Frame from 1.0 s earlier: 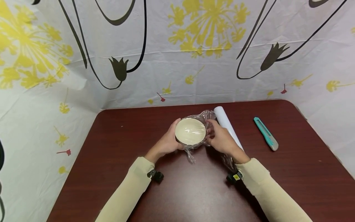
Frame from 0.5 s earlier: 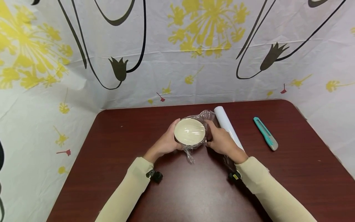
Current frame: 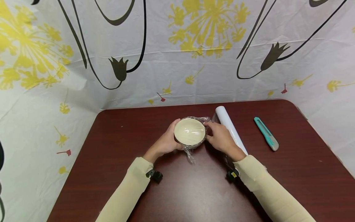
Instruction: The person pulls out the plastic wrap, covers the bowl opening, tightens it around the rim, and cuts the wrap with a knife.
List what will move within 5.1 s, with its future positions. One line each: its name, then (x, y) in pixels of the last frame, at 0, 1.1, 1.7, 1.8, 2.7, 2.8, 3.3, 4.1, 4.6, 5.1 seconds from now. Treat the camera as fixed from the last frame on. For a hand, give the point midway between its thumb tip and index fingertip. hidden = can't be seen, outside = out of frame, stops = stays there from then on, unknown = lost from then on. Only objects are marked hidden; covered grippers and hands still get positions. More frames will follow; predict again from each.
right hand: (209, 130) (209, 131) (209, 131) (209, 132) (211, 132) (210, 132) (209, 137) (200, 119) (191, 121) (192, 121)

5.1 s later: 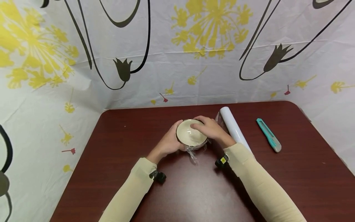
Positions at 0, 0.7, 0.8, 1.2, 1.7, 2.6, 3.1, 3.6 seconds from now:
right hand: (195, 122) (211, 131) (212, 135) (213, 139) (208, 142) (199, 145) (206, 148) (203, 149)

